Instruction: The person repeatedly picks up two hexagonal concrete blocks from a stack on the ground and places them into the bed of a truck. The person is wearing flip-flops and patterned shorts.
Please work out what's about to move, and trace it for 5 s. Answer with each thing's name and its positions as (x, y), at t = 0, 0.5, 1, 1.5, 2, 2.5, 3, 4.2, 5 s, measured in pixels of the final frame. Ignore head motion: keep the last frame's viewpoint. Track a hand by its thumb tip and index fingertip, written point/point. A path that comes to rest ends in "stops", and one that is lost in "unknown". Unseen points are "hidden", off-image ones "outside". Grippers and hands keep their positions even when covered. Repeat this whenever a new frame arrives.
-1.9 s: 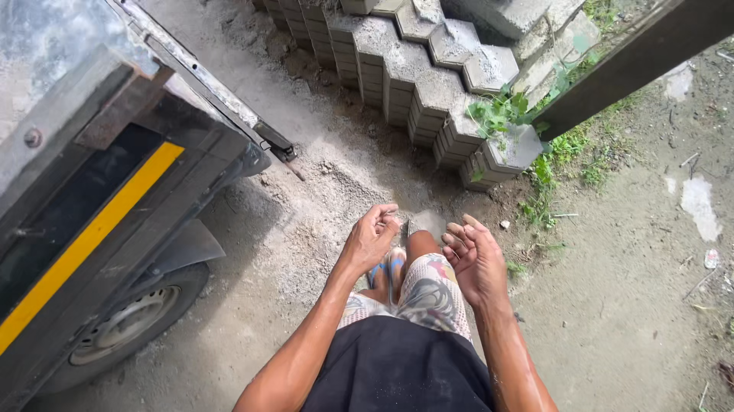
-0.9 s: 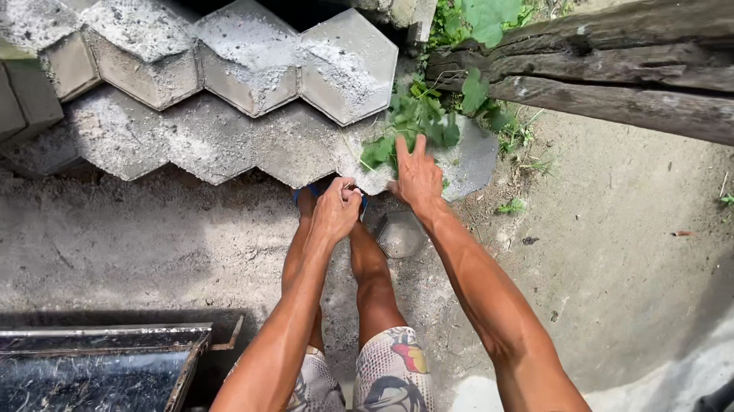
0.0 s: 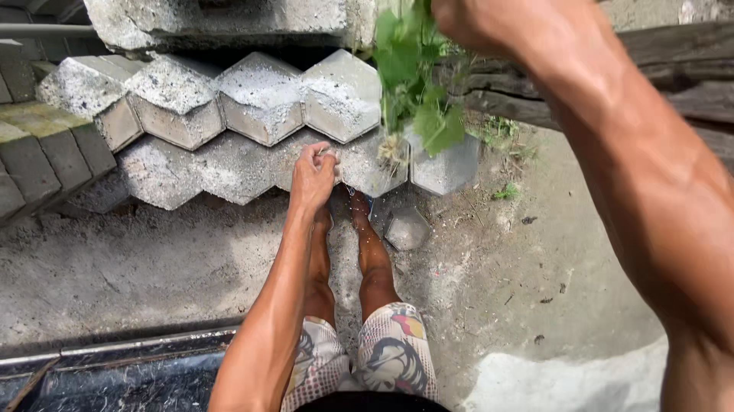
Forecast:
green leafy vine: (413, 80) (373, 61) hidden hidden hidden hidden hidden hidden hidden
hexagonal concrete block: (444, 160) (444, 160) (444, 160) (445, 198) (425, 212) (416, 226) (382, 271) outside outside
hexagonal concrete block: hidden hidden hidden (446, 161) (446, 161) (441, 187) (465, 230) outside outside
left hand: (330, 160)/(328, 150) (383, 186)/(378, 174) (427, 207)/(425, 212) (442, 213)/(421, 211) (437, 234)/(409, 232) (428, 247)/(399, 246) (402, 288)/(365, 290) outside outside
right hand: (417, 122)/(420, 137) (426, 106)/(403, 91) (472, 165)/(481, 149) (486, 198)/(481, 198) (468, 179)/(473, 171) (463, 188)/(466, 186) (476, 238)/(495, 230) outside outside

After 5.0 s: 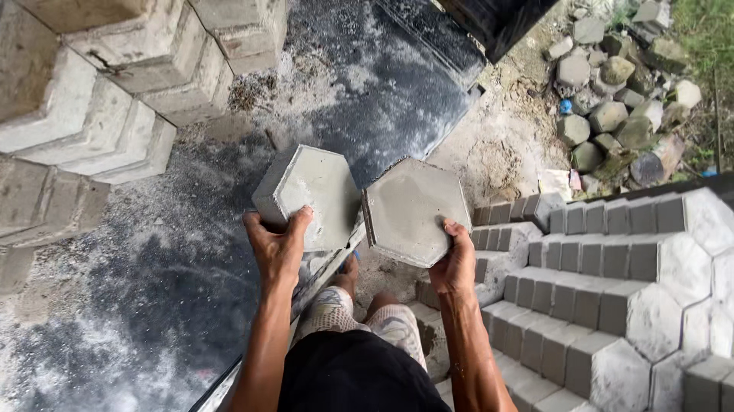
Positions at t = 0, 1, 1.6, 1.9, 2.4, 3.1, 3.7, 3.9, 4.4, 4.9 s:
hexagonal concrete block: (307, 197) (334, 77) (336, 43) (286, 62) (249, 4) hidden hidden hidden hidden hidden
hexagonal concrete block: (415, 213) outside outside outside hidden hidden hidden hidden hidden hidden
left hand: (309, 213)/(280, 222) (345, 82)/(330, 105) (338, 30)/(326, 72) (295, 116)/(307, 132) (283, 96)/(290, 112) outside outside outside outside outside
right hand: (451, 231)/(447, 227) outside outside/(345, 28) (294, 22)/(300, 21) (302, 3)/(306, 10) outside outside outside outside outside

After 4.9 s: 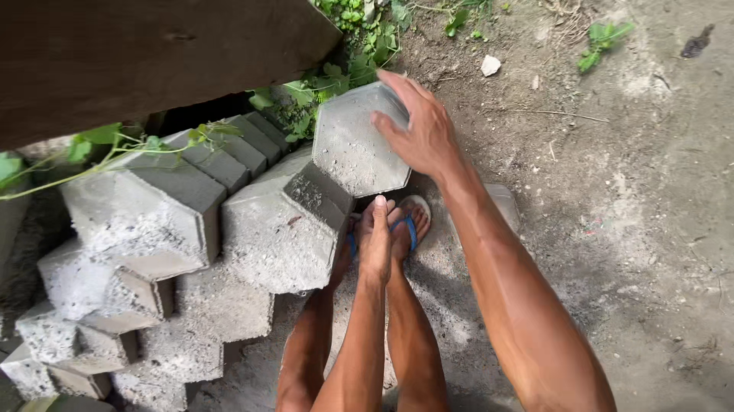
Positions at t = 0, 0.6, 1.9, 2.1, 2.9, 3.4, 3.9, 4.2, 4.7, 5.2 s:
hexagonal concrete block: (361, 140) (405, 157) outside hidden outside outside outside outside outside outside
hexagonal concrete block: hidden (365, 116) outside hidden outside outside outside outside outside outside
left hand: (378, 207)/(387, 204) (402, 203)/(375, 198) outside outside outside outside outside outside outside outside
right hand: (374, 117)/(381, 78) (464, 154)/(452, 150) outside unknown

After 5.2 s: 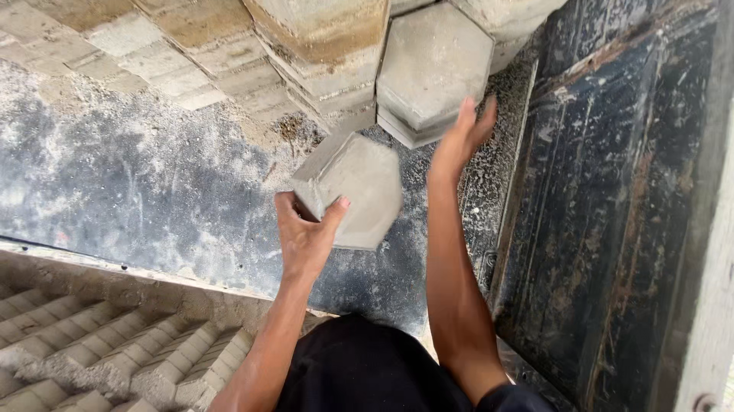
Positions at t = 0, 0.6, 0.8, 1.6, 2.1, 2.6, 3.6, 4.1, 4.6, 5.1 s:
hexagonal concrete block: (347, 190) (446, 86) (444, 50) hidden hidden hidden hidden hidden hidden hidden
left hand: (346, 205)/(309, 204) (371, 132)/(362, 129) (332, 142)/(329, 134) outside/(8, 360) outside outside outside outside outside outside
right hand: (472, 99)/(494, 102) (493, 101)/(515, 96) (494, 55)/(514, 52) (32, 329)/(35, 325) outside outside outside outside outside outside

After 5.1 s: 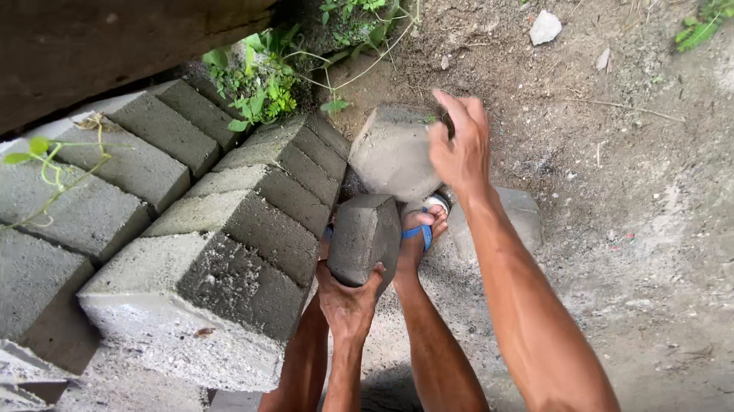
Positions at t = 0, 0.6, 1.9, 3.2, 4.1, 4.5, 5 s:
hexagonal concrete block: (364, 240) (366, 252) hidden outside outside outside outside
hexagonal concrete block: (398, 151) (395, 159) outside outside outside outside outside
left hand: (379, 272)/(327, 253) (383, 265)/(330, 267) outside outside outside outside outside
right hand: (437, 131)/(435, 100) (439, 127)/(429, 112) outside outside outside outside outside

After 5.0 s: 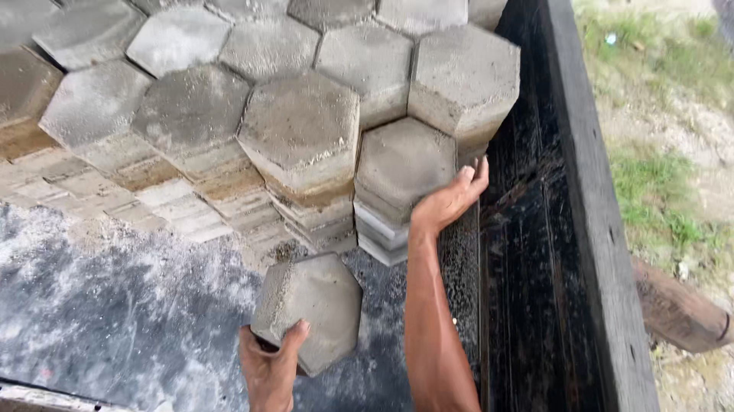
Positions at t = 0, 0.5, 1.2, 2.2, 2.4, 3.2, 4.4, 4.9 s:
hexagonal concrete block: (310, 311) (407, 241) (377, 151) hidden hidden hidden hidden hidden
hexagonal concrete block: (405, 166) (389, 152) (389, 152) hidden hidden hidden hidden hidden
left hand: (309, 322)/(277, 314) (374, 238)/(354, 230) (234, 319)/(241, 303) outside outside outside outside outside
right hand: (472, 175)/(485, 159) (459, 258)/(462, 228) (399, 231)/(423, 215) outside outside outside outside outside

